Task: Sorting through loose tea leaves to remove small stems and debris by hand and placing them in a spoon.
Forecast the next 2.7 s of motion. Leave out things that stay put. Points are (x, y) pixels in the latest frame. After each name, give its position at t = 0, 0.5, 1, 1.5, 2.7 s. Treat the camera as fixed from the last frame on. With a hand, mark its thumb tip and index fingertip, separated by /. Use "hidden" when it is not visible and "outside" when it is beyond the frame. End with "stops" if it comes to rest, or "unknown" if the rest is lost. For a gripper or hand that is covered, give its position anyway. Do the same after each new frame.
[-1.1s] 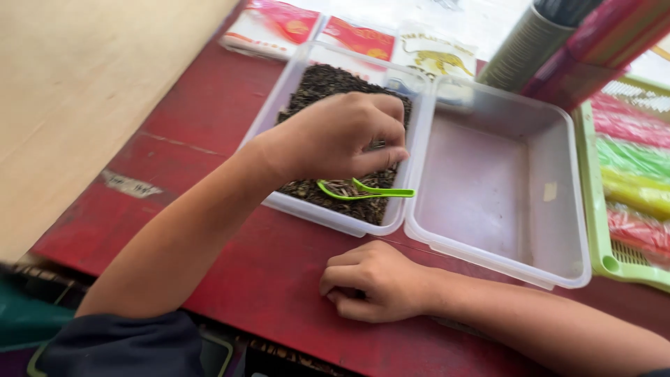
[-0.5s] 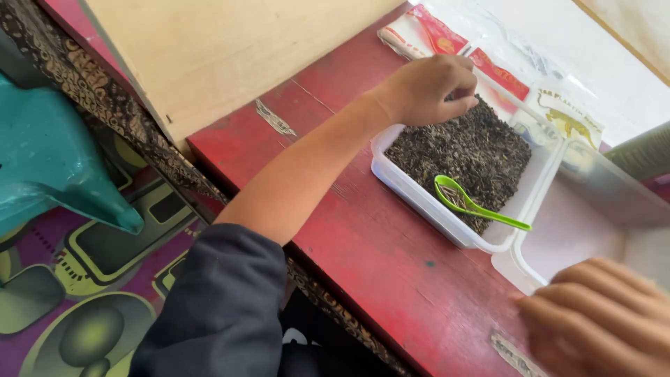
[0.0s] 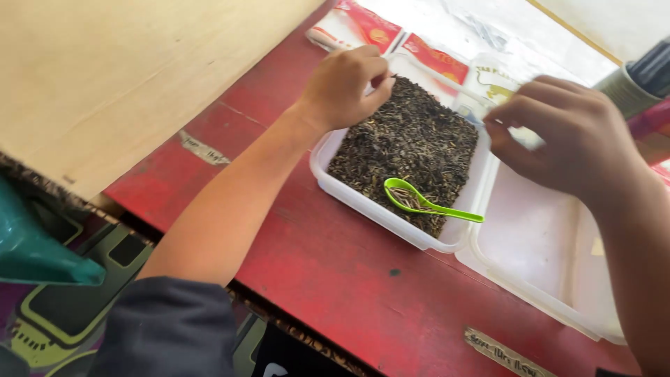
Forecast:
left hand: (388, 79)/(374, 89) (379, 86)/(366, 93) stops
right hand: (488, 119)/(493, 125) (413, 112)/(413, 115) (393, 122)/(393, 122) (391, 126)/(392, 123) (492, 212)/(495, 212)

